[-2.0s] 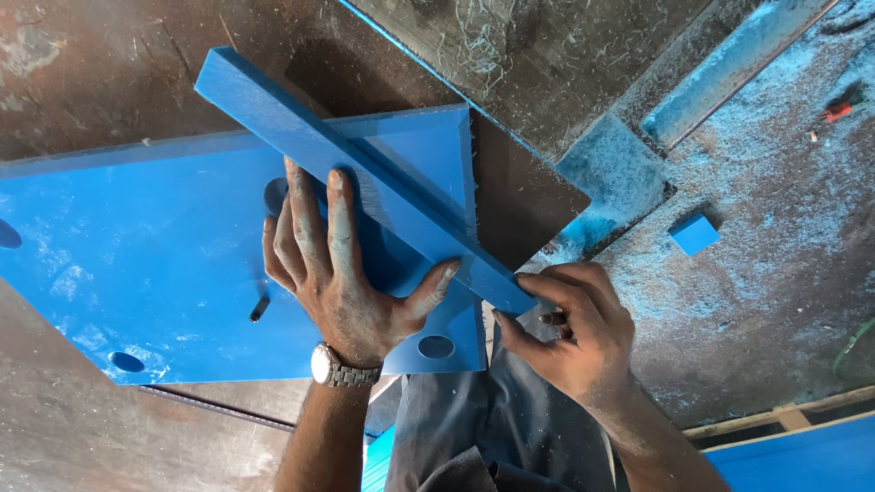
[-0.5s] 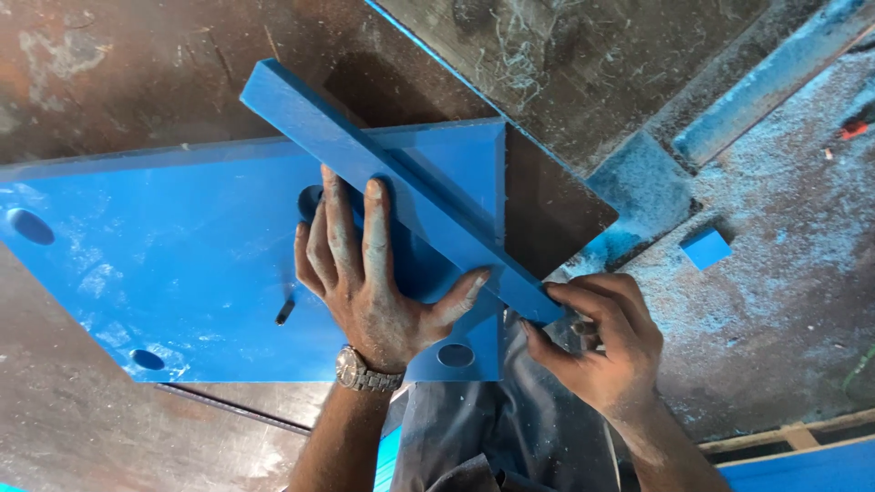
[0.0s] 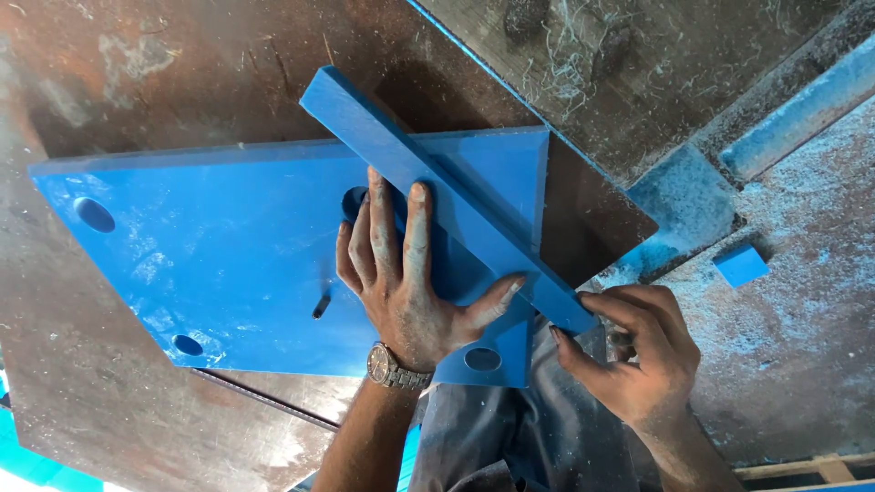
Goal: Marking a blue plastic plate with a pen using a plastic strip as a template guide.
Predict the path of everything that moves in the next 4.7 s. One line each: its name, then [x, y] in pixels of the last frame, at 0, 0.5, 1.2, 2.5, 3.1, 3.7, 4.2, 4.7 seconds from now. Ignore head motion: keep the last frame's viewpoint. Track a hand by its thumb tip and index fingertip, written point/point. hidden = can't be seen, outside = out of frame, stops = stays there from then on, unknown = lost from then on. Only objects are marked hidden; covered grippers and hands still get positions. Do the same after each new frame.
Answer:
silver and black pen: hidden hidden hidden hidden hidden [769, 311] [526, 209] [513, 202]
right hand: [557, 340]/[591, 302] [555, 343]/[588, 302] [556, 343]/[588, 302] [555, 341]/[588, 302] [558, 340]/[589, 300] [715, 307]/[703, 289] [521, 222]/[528, 189] [494, 211]/[502, 180]

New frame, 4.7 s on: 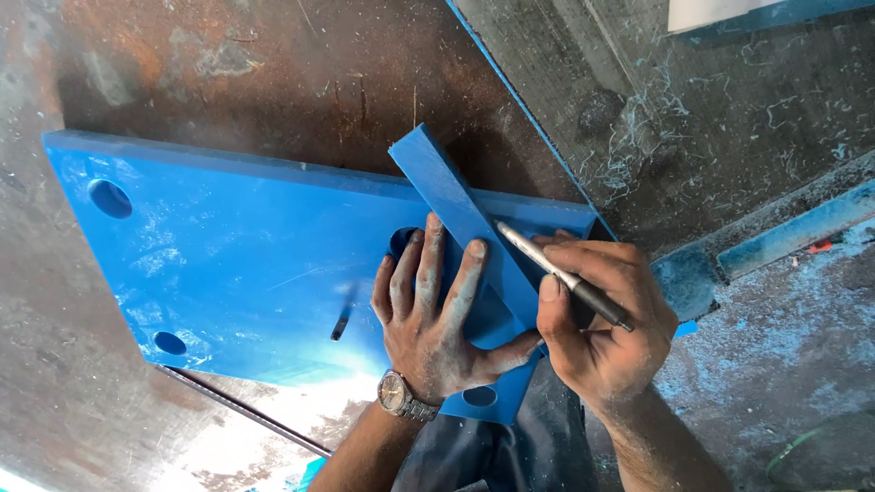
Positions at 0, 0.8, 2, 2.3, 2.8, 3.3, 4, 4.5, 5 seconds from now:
silver and black pen: [565, 276] [582, 305] [623, 373] stops
right hand: [545, 280]/[558, 256] [567, 306]/[577, 286] [608, 375]/[622, 355] stops

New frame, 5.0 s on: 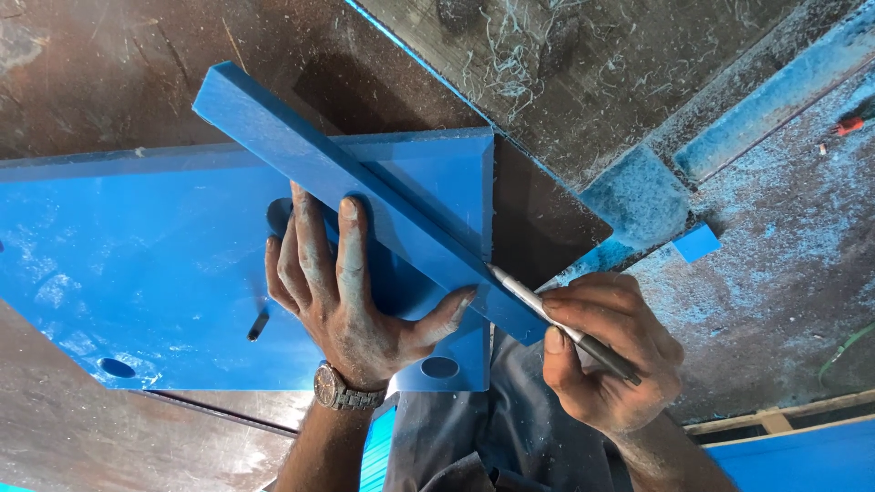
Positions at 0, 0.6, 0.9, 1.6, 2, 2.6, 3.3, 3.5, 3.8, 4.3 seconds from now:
blue plastic strip: [372, 204] [371, 205] [373, 207] [378, 289] [379, 304] stops
silver and black pen: [565, 324] [565, 325] [616, 364] [547, 478] outside outside outside outside outside hidden
black pen cap: [258, 325] [258, 325] [258, 325] hidden hidden outside outside hidden hidden hidden
left hand: [476, 293]/[348, 200] [475, 296]/[348, 202] [470, 293]/[346, 204] [322, 331]/[278, 316] [271, 378]/[239, 363] outside outside outside outside outside
right hand: [550, 331]/[561, 307] [550, 331]/[561, 307] [579, 346]/[576, 323] [434, 423]/[462, 376] outside outside outside outside outside unknown

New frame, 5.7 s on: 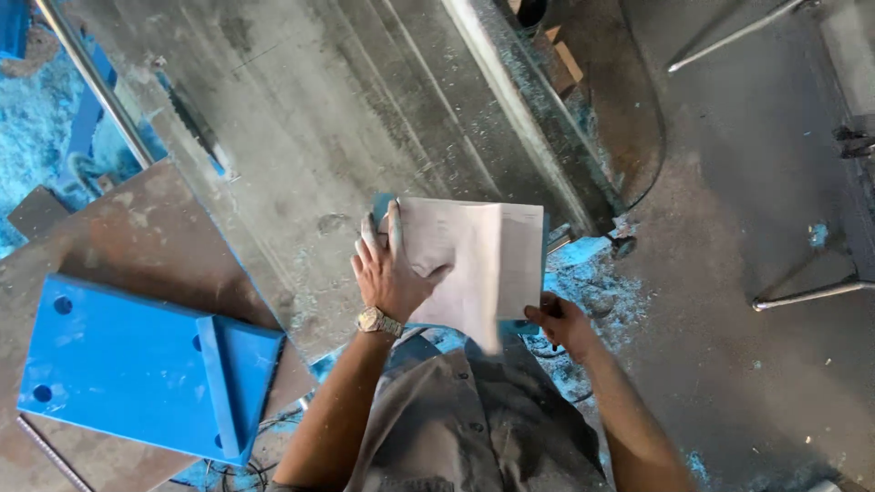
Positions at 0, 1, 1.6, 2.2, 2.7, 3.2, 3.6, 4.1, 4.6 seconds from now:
blue plastic strip: [220, 387] [220, 387] [220, 387] [220, 387] [220, 387] [220, 387] [197, 386] [317, 292] [382, 170]
silver and black pen: hidden [496, 269] hidden hidden hidden hidden hidden [380, 303] hidden
blue clipboard with papers: [461, 264] [475, 159] stops
black and beige deburring tool: hidden [392, 235] [390, 232] [495, 166] [460, 205] stops
left hand: [443, 264]/[386, 202] [413, 320]/[398, 316] [412, 346]/[405, 345] [412, 348]/[407, 349] [419, 346]/[412, 348] [272, 414]/[271, 416] [246, 423]/[225, 417] [275, 394]/[279, 384] [157, 424]/[155, 429]
right hand: [533, 307]/[530, 308] [485, 224]/[486, 238] [391, 253]/[412, 235] [495, 194]/[521, 182] [469, 226]/[469, 243] [403, 295]/[422, 308] [297, 373]/[323, 369] [352, 314]/[368, 308] [414, 210]/[433, 205]

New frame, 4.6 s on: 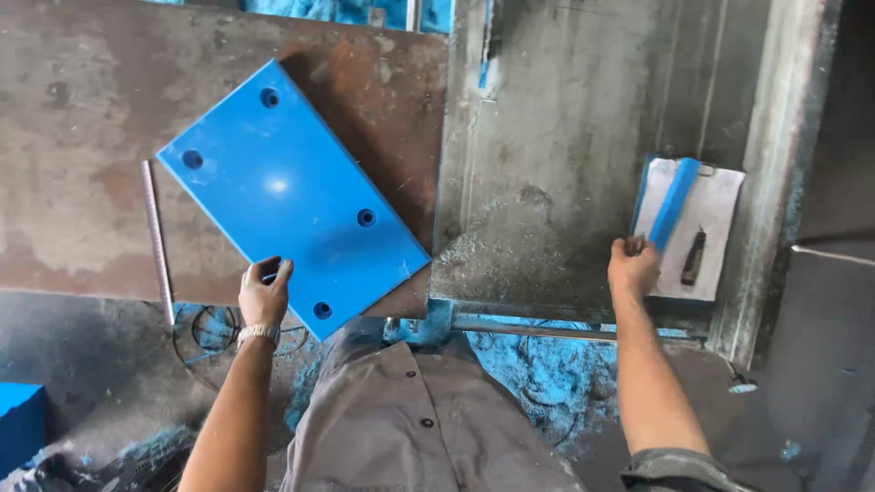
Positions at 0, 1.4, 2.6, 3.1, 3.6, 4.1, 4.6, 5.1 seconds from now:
blue plastic plate with four holes: [293, 198] [379, 151] [371, 167] stops
blue plastic strip: [669, 212] [644, 242] stops
left hand: [288, 264]/[276, 264] [272, 125]/[241, 96] [251, 147]/[234, 127] [256, 133]/[239, 111] [258, 127]/[245, 107] stops
right hand: [611, 244]/[628, 251] [388, 287]/[430, 278] [400, 290]/[427, 287] [391, 291]/[416, 289] stops

